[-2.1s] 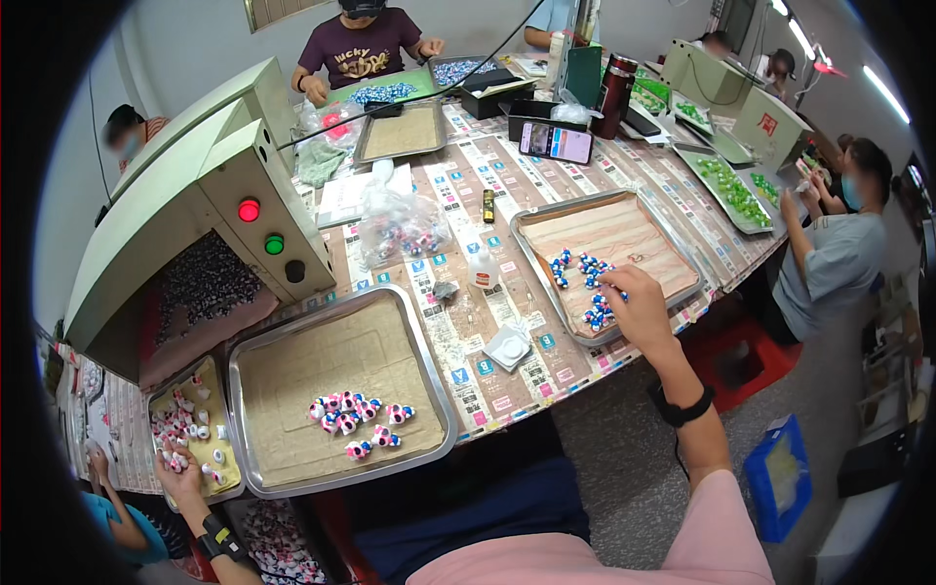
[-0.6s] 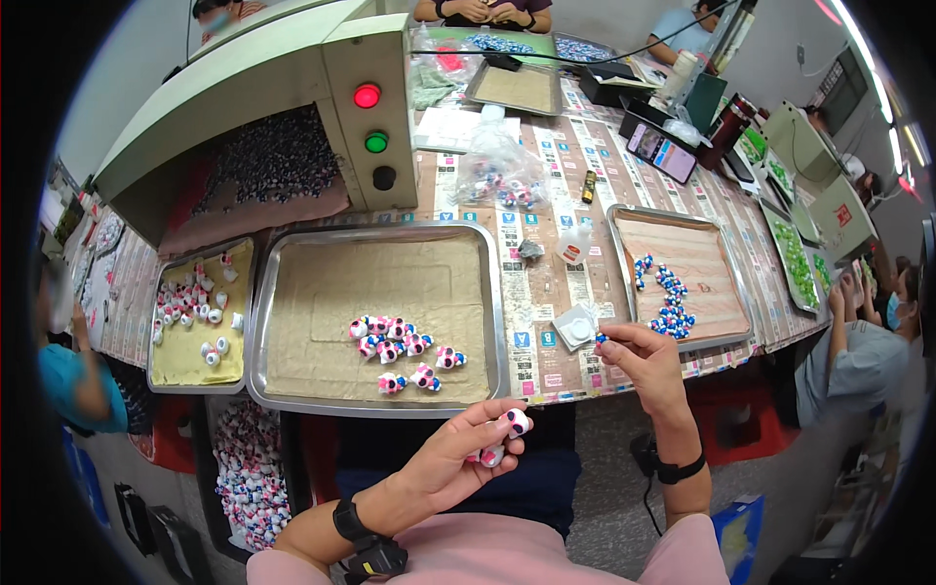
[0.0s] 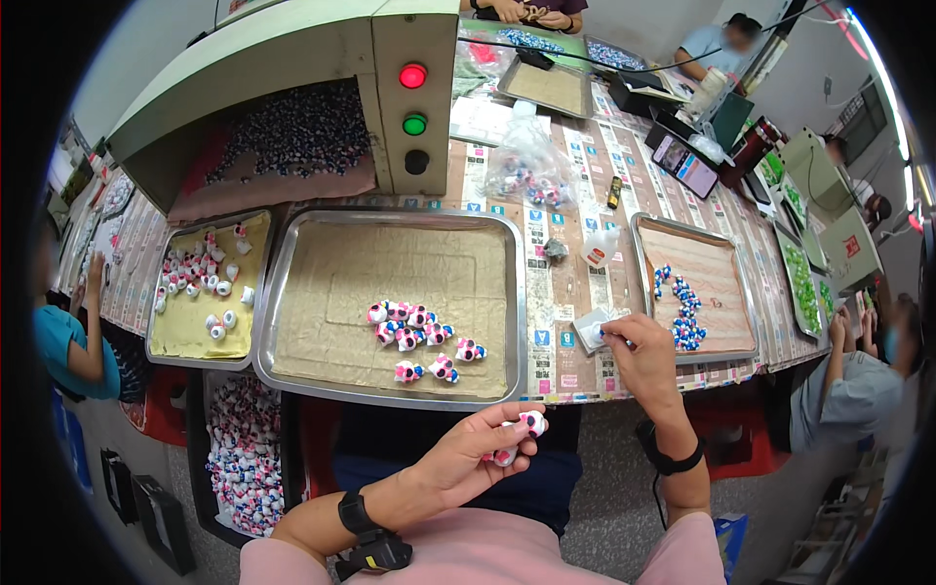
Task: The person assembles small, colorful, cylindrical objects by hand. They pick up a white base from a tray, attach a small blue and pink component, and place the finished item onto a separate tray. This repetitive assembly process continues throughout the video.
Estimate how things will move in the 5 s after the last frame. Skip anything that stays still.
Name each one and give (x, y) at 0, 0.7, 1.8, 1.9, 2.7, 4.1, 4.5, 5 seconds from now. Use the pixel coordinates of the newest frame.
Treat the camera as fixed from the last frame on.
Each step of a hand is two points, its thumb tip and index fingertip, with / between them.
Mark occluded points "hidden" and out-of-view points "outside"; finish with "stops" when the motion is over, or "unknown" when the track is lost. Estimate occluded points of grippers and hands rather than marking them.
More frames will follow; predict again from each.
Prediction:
white and pink toy base: (534, 424) (539, 416) (501, 391) (494, 383) hidden hidden hidden hidden
white and pink toy base: (503, 455) (513, 425) hidden hidden (475, 379) (534, 408) stops
white and pink toy base: hidden hidden hidden hidden (467, 404) (483, 423) stops
small blue and pink component: (604, 335) (558, 414) (517, 395) (509, 387) hidden hidden hidden hidden
small blue and pink component: hidden hidden hidden hidden (656, 303) (583, 363) (554, 410) (550, 413)
left hand: (518, 427)/(538, 409) (527, 427)/(540, 401) (508, 403)/(515, 381) (496, 396)/(504, 374) (475, 379)/(496, 351) (523, 416)/(536, 394) (530, 423)/(539, 399) (530, 424)/(536, 404)
right hand: (610, 337)/(609, 329) (569, 422)/(567, 403) (589, 387)/(589, 364) (604, 374)/(605, 352) (661, 311)/(657, 299) (593, 372)/(591, 359) (562, 419)/(559, 400) (555, 424)/(551, 403)

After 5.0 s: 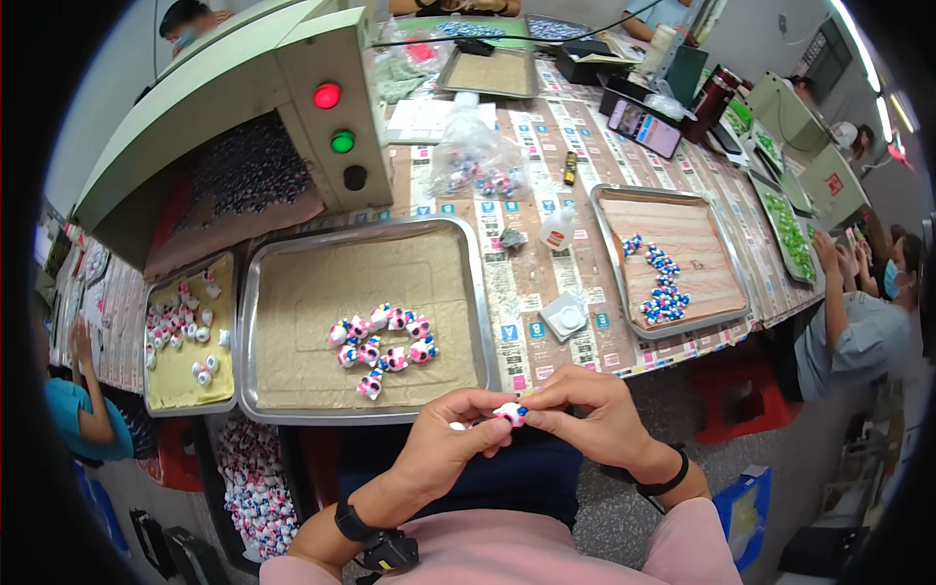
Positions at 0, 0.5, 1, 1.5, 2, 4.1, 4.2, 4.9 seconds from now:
white and pink toy base: (507, 414) (423, 378) (418, 371) stops
white and pink toy base: (458, 427) (442, 419) (427, 411) (477, 418) (487, 427) (391, 391) (394, 386) (394, 380)
white and pink toy base: hidden hidden (394, 424) (435, 437) (439, 442) hidden hidden (481, 421)
small blue and pink component: (522, 412) (434, 380) stops
small blue and pink component: hidden hidden (629, 258) (589, 333) (571, 315) (404, 393) stops
small blue and pink component: hidden hidden hidden hidden hidden hidden (621, 249) (598, 338)
left hand: (504, 425)/(510, 403) (422, 391)/(424, 365) (430, 409)/(436, 394) (466, 419)/(488, 396) (478, 429)/(497, 408) (394, 399)/(401, 382) (398, 394)/(403, 376) (477, 411)/(487, 403)
right hand: (530, 422)/(522, 402) (629, 264)/(625, 252) (635, 265)/(627, 257) (594, 339)/(589, 323) (580, 319)/(576, 309) (626, 255)/(618, 237) (623, 257)/(614, 241) (601, 348)/(592, 330)

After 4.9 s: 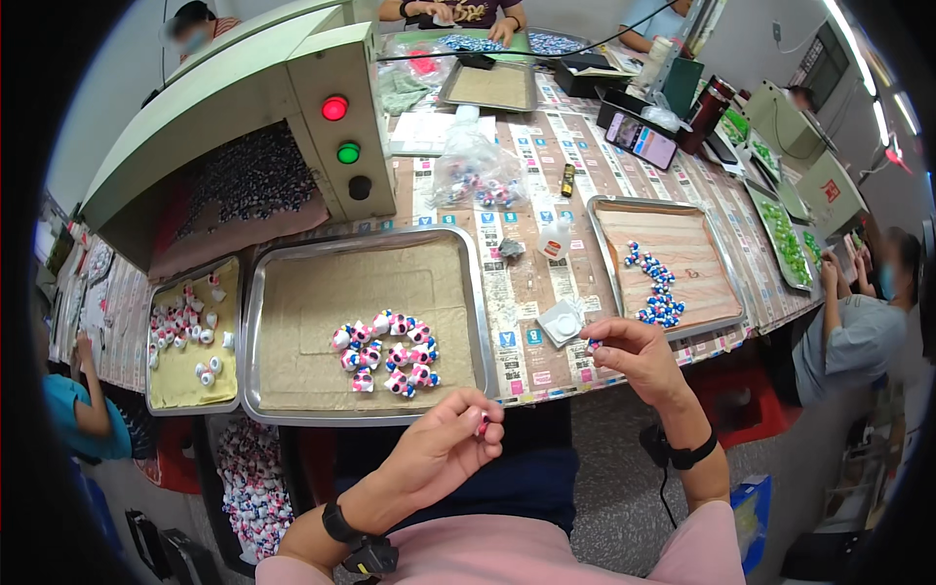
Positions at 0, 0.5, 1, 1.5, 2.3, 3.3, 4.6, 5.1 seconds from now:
white and pink toy base: (480, 423) (500, 417) (497, 425) (507, 419) (511, 426) hidden hidden hidden
small blue and pink component: (595, 345) (591, 340) (574, 318) (566, 341) (525, 426) hidden hidden hidden
pile of assembled toys: (382, 345) (382, 345) (382, 345) (382, 345) (382, 345) (339, 313) stops
left hand: (476, 412)/(486, 405) (494, 422)/(507, 392) (496, 437)/(507, 412) (500, 425)/(518, 402) (503, 429)/(515, 413) (402, 325)/(405, 310) (229, 331)/(224, 316) (177, 318)/(191, 301)
right hand: (598, 355)/(589, 337) (595, 347)/(588, 333) (581, 322)/(578, 314) (577, 347)/(572, 337) (535, 431)/(531, 418) (562, 406)/(554, 392) (563, 410)/(557, 399) (648, 342)/(648, 326)

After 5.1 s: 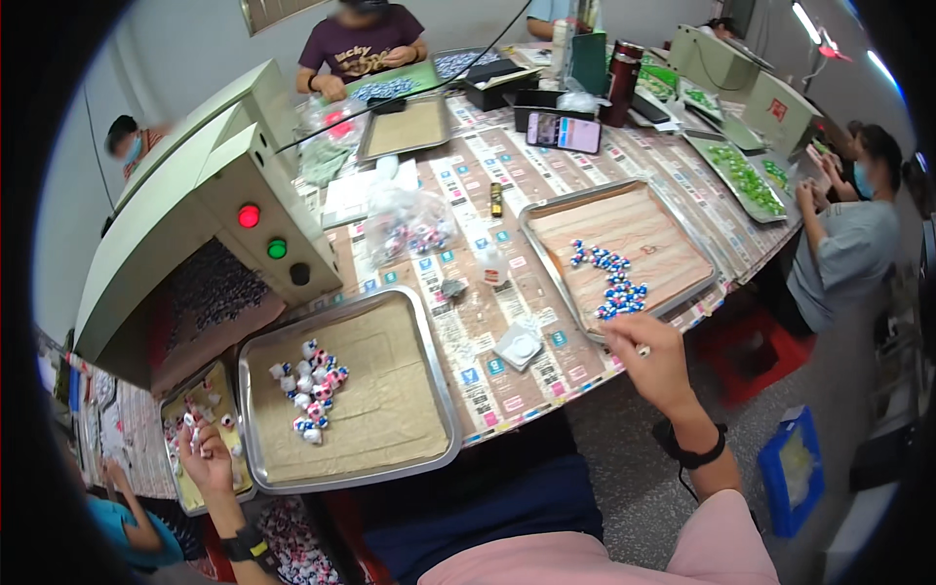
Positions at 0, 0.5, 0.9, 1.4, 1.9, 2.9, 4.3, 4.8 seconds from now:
white and pink toy base: hidden (410, 448) (461, 446) (481, 455) (484, 453) (487, 442) (352, 435) (350, 424)
white and pink toy base: hidden hidden hidden hidden (462, 460) (463, 452) hidden (378, 452)
small blue and pink component: hidden (576, 262) (578, 314) (559, 398) (550, 353) (506, 420) (365, 433) (358, 429)
left hand: (184, 425)/(193, 407) (389, 455)/(412, 424) (444, 449)/(459, 426) (461, 460)/(476, 443) (472, 456)/(487, 438) (478, 450)/(486, 430) (355, 442)/(353, 425) (374, 451)/(388, 421)
right hand: (612, 339)/(608, 323) (580, 267)/(572, 260) (584, 321)/(573, 309) (570, 401)/(560, 385) (559, 354)/(551, 342) (523, 420)/(518, 409) (591, 249)/(583, 236) (566, 278)/(564, 266)

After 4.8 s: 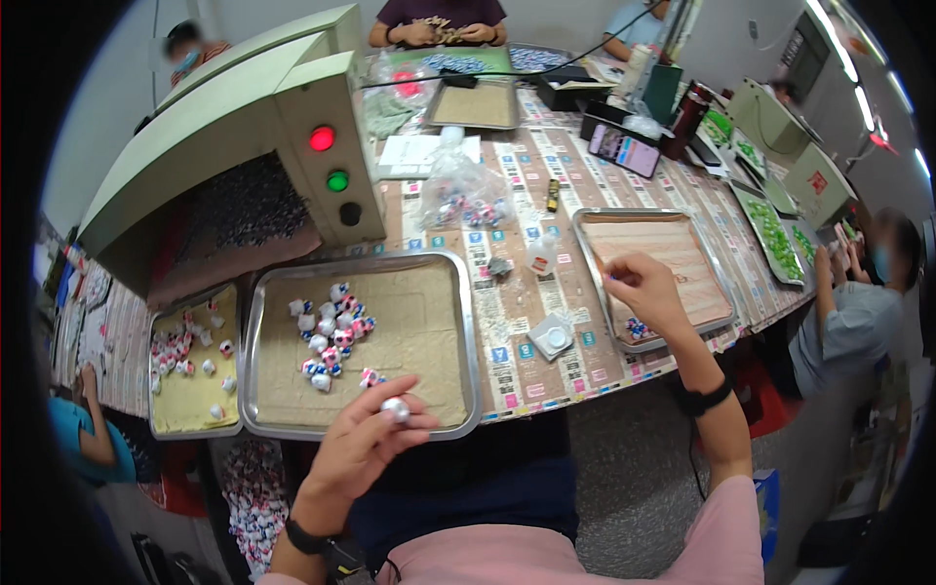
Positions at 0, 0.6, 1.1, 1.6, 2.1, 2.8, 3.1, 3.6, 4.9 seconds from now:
white and pink toy base: (395, 409) (477, 421) (480, 432) (500, 426) (504, 431) (429, 396) (402, 386) (406, 369) (406, 369)
white and pink toy base: hidden (438, 436) (443, 447) (459, 441) (461, 445) (439, 427) (432, 421) (415, 407) (487, 424)
small blue and pink component: (607, 275) (576, 340) (559, 335) (535, 403) (518, 429) (444, 398) (415, 390) hidden (420, 371)
small blue and pink component: hidden hidden hidden hidden hidden hidden hidden (602, 312) (533, 391)
left hand: (394, 408)/(411, 381) (465, 421)/(483, 397) (472, 431)/(490, 415) (488, 426)/(504, 412) (495, 434)/(507, 419) (439, 408)/(444, 393) (405, 393)/(406, 378) (402, 384)/(427, 375) (484, 434)/(490, 409)
right hand: (607, 284)/(607, 272) (580, 347)/(577, 330) (564, 341)/(561, 333) (546, 409)/(540, 390) (529, 436)/(522, 419) (591, 325)/(586, 312) (633, 279)/(624, 268) (604, 318)/(598, 305) (543, 396)/(539, 380)

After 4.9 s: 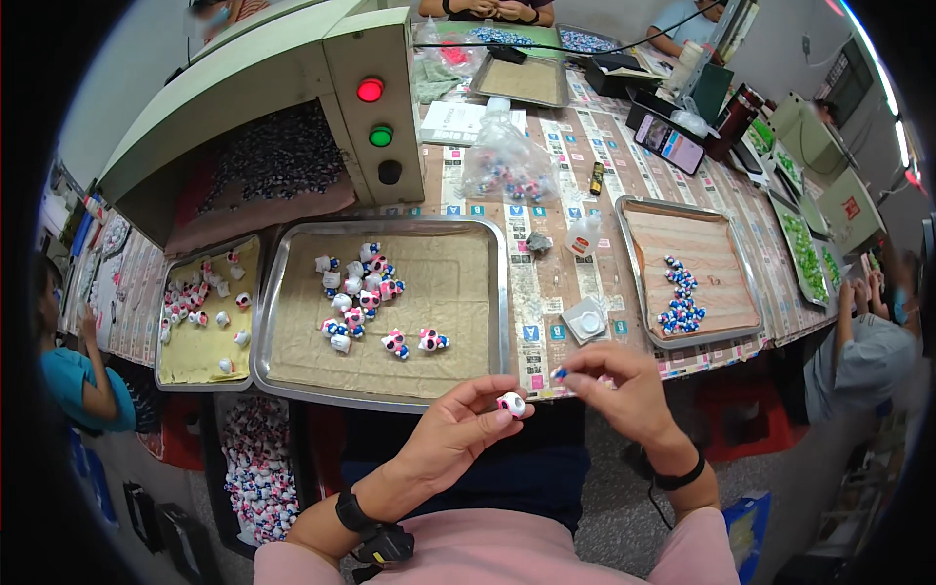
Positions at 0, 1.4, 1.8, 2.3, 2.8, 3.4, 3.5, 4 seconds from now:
white and pink toy base: (512, 404) (407, 366) stops
handful of white toy bases: hidden hidden hidden (247, 298) (237, 289) (179, 316) (178, 318) (219, 316)
small blue and pink component: (560, 374) (421, 364) stops
small blue and pink component: hidden hidden hidden hidden hidden hidden (670, 278) (652, 310)
left hand: (508, 414)/(516, 388) (384, 365)/(374, 344) (249, 347)/(198, 297) (256, 298)/(242, 270) (239, 294)/(237, 275) (168, 303)/(172, 299) (164, 308)/(168, 305) (202, 297)/(212, 280)
right hand: (572, 381)/(569, 364) (583, 391)/(575, 379) (596, 388)/(591, 380) (589, 391)/(583, 382) (596, 394)/(591, 385) (682, 294)/(681, 283) (674, 285)/(673, 276) (648, 319)/(646, 305)

